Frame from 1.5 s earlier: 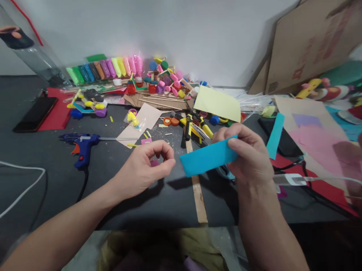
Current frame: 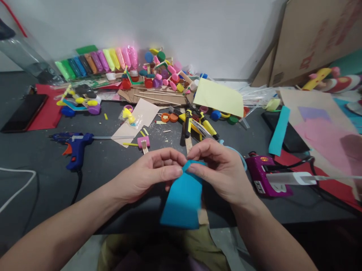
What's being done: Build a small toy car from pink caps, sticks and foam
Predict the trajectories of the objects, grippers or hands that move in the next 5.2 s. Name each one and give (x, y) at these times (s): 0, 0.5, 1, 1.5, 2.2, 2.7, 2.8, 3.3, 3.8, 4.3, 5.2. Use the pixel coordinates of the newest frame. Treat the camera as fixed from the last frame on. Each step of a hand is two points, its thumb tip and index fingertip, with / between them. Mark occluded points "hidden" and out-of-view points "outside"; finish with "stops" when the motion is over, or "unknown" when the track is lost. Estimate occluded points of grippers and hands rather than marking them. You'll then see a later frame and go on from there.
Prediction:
blue paper sheet: (183, 196) (185, 192) (188, 182) (182, 166) (174, 199) (168, 199) (167, 196) (172, 199) (170, 189) (169, 191) (168, 181)
left hand: (189, 169)/(186, 165) (187, 168)/(182, 169) (188, 173)/(183, 173) (175, 158)/(170, 156) (184, 174)/(181, 181) (182, 171)/(178, 180) (181, 169)/(178, 179) (184, 168)/(181, 177) (181, 162)/(177, 170) (177, 156)/(174, 161) (176, 153)/(164, 163)
right hand: (182, 165)/(188, 161) (185, 166)/(190, 174) (194, 150)/(197, 157) (220, 146)/(199, 142) (181, 169)/(185, 173) (178, 172)/(183, 173) (179, 172)/(183, 174) (182, 169)/(185, 173) (181, 167)/(186, 172) (179, 168)/(187, 172) (185, 161)/(193, 172)

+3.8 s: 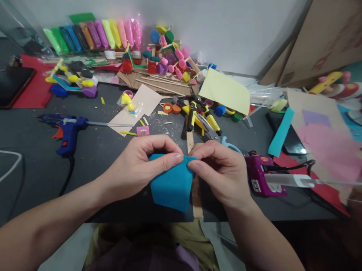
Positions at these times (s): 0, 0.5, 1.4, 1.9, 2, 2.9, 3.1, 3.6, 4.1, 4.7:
blue paper sheet: (171, 183) (170, 185) (170, 175) (168, 172) (168, 170) (168, 170) (175, 162) (174, 164) (197, 188) (164, 213)
left hand: (185, 156)/(180, 163) (183, 149)/(178, 154) (182, 145)/(167, 155) (178, 146)/(166, 155) (177, 145)/(167, 154) (174, 138)/(166, 145) (178, 138)/(184, 140) (181, 142)/(183, 142) (187, 190)/(198, 189) (154, 224)/(165, 216)
right hand: (185, 161)/(191, 167) (184, 162)/(191, 167) (190, 155)/(198, 167) (188, 156)/(198, 168) (187, 157)/(196, 168) (187, 156)/(196, 168) (195, 150)/(199, 161) (196, 151)/(195, 161) (209, 144)/(206, 148) (210, 147)/(206, 150)

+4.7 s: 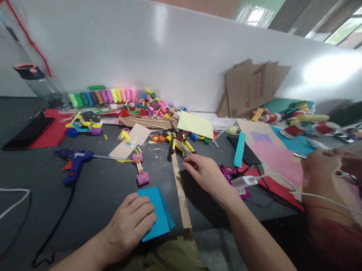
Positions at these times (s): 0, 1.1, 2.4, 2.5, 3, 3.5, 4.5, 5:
blue paper sheet: (154, 213) (131, 218) (138, 215) (137, 215) (137, 207) (133, 222) (140, 203) (143, 204)
yellow utility knife: (179, 148) (186, 143) (178, 159) (177, 182) (198, 222) (193, 222) (186, 230) (185, 235)
left hand: (147, 219)/(156, 219) (123, 225)/(134, 221) (141, 223)/(140, 219) (149, 233)/(143, 222) (150, 231)/(151, 208) (127, 231)/(135, 234) (139, 211)/(139, 214) (138, 214)/(150, 215)
right hand: (185, 163)/(184, 166) (186, 146)/(188, 145) (184, 170)/(179, 158) (185, 191)/(179, 179) (209, 239)/(200, 223) (203, 233)/(196, 221) (200, 233)/(193, 235) (196, 230)/(190, 243)

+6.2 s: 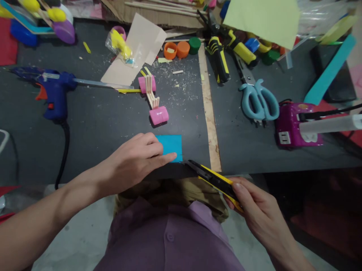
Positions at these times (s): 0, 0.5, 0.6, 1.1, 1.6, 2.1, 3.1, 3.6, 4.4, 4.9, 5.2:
blue paper sheet: (166, 149) (167, 148) (168, 148) (167, 149) (168, 148) (170, 148) (176, 148) (180, 150) stops
yellow utility knife: (217, 182) (213, 183) (212, 184) (214, 188) (203, 189) (205, 187) (217, 184) (223, 184) (220, 185) (217, 185) (215, 185)
left hand: (161, 160)/(176, 156) (159, 157)/(175, 156) (158, 157)/(175, 156) (161, 157)/(174, 155) (161, 154)/(166, 159) (159, 151)/(165, 161) (170, 159)/(173, 154) (170, 154)/(186, 157) (171, 157)/(186, 158) stops
right hand: (229, 180)/(220, 190) (227, 180)/(223, 201) (225, 181)/(224, 204) (226, 184)/(226, 207) (215, 183)/(211, 202) (219, 183)/(213, 196) (229, 182)/(220, 194) (231, 183)/(229, 203) (230, 186)/(228, 207) (228, 184)/(229, 206) (226, 184)/(230, 207)

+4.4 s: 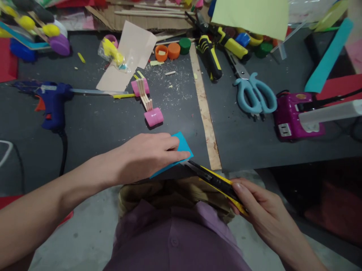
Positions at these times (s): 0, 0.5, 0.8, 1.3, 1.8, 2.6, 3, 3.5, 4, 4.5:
yellow utility knife: (217, 182) (215, 183) (213, 182) (210, 186) (206, 186) (201, 192) (212, 155) (226, 104) (200, 86) (200, 86)
left hand: (169, 158)/(184, 157) (167, 158)/(183, 158) (169, 157)/(182, 159) (167, 157)/(182, 159) (167, 156)/(182, 160) (168, 155)/(185, 158) (167, 169)/(175, 156) (163, 165)/(165, 165) stops
right hand: (230, 183)/(231, 204) (228, 182)/(231, 204) (226, 181)/(232, 205) (223, 182)/(229, 206) (220, 182)/(225, 204) (212, 184)/(219, 208) unknown

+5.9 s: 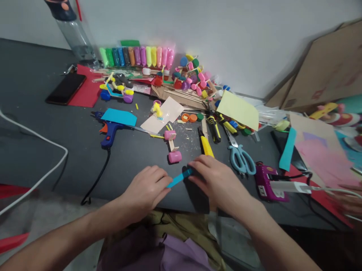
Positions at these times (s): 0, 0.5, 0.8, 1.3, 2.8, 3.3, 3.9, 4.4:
narrow blue paper strip: (179, 178) (170, 189) (172, 191) (189, 164) (187, 130) (181, 143) stops
left hand: (168, 185)/(171, 183) (178, 161)/(174, 150) (172, 162)/(173, 155) (165, 157)/(172, 151) (172, 138)/(168, 141) (173, 148)/(166, 158) (172, 151)/(168, 159) (171, 152)/(170, 159)
right hand: (192, 175)/(189, 170) (191, 180)/(187, 182) (191, 187)/(188, 188) (210, 161)/(207, 165) (181, 141)/(183, 149) (176, 150)/(173, 153) (175, 150)/(173, 153) (175, 150)/(170, 152)

